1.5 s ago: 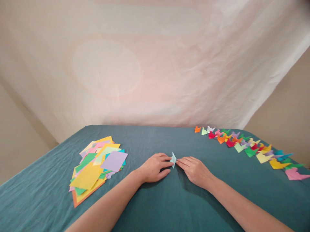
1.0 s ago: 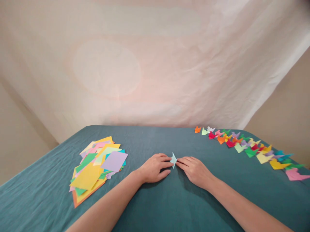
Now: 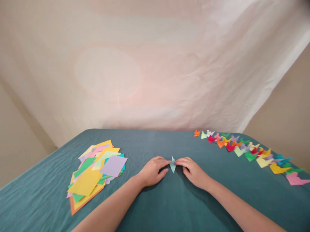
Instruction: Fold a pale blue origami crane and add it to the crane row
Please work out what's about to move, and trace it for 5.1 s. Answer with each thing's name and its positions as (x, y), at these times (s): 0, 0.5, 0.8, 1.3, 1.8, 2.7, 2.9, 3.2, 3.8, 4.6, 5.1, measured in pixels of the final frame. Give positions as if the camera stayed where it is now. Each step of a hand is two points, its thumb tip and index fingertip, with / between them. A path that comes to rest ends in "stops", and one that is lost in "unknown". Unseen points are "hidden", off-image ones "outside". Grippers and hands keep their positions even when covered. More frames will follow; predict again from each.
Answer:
left hand: (168, 171)/(175, 162) (171, 174)/(175, 165) (171, 174)/(176, 165) (170, 175)/(175, 165) (171, 176)/(174, 165) (174, 178)/(174, 169) (174, 178)/(174, 169) (174, 177)/(174, 169) (173, 175)/(176, 172) (174, 169)/(174, 171) (172, 168)/(173, 170)
right hand: (186, 167)/(174, 165) (185, 167)/(174, 165) (184, 167)/(175, 164) (184, 167)/(174, 160) (184, 167)/(173, 162) (179, 163)/(171, 160) (174, 160)/(169, 162) (173, 160)/(170, 158) (177, 166)/(176, 169) stops

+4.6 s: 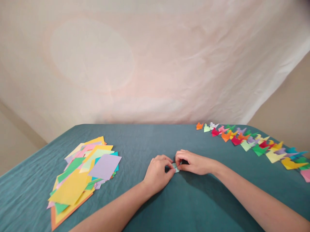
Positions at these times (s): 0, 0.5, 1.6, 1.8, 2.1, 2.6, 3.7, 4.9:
left hand: (175, 170)/(175, 172) (173, 169)/(174, 171) (173, 167)/(173, 169) (173, 167)/(173, 168) (172, 167)/(173, 168) (172, 167)/(174, 168) (184, 192)/(180, 172) (184, 191)/(179, 172)
right hand: (179, 168)/(180, 169) (178, 167)/(180, 169) (177, 165)/(178, 168) (177, 165)/(178, 168) (177, 165)/(179, 168) (177, 165)/(179, 168) (177, 165)/(178, 167) (188, 174)/(177, 170)

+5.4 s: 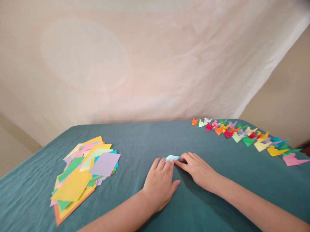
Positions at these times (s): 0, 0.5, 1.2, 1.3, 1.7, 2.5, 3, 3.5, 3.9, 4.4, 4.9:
left hand: (181, 181)/(176, 165) (181, 181)/(176, 164) (181, 181)/(176, 164) (181, 180)/(176, 164) (180, 181)/(176, 164) (174, 181)/(170, 163) (173, 180)/(168, 163) (170, 180)/(164, 162) (168, 174)/(168, 159) (173, 179)/(169, 164) (170, 175)/(166, 165)
right hand: (183, 167)/(173, 162) (186, 164)/(179, 161) (189, 162)/(181, 158) (188, 162)/(180, 156) (182, 166)/(174, 162) (183, 166)/(174, 162) (184, 167)/(174, 162) (184, 166)/(174, 163) (184, 167)/(174, 163) (186, 166)/(176, 162) (188, 164)/(177, 162)

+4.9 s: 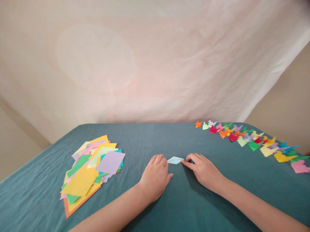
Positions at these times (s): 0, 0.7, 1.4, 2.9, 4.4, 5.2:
pale blue folded origami paper: (175, 160) (174, 160) (174, 160) (174, 154) (171, 163) (170, 158)
left hand: (174, 175)/(170, 165) (162, 160)/(166, 160) (169, 164)/(168, 166) (173, 168)/(172, 173) (171, 161)/(170, 167) (169, 157)/(169, 162)
right hand: (192, 166)/(181, 164) (175, 161)/(177, 156) (173, 163)/(175, 162) (178, 151)/(180, 159) (173, 160)/(175, 165) (176, 157)/(174, 163)

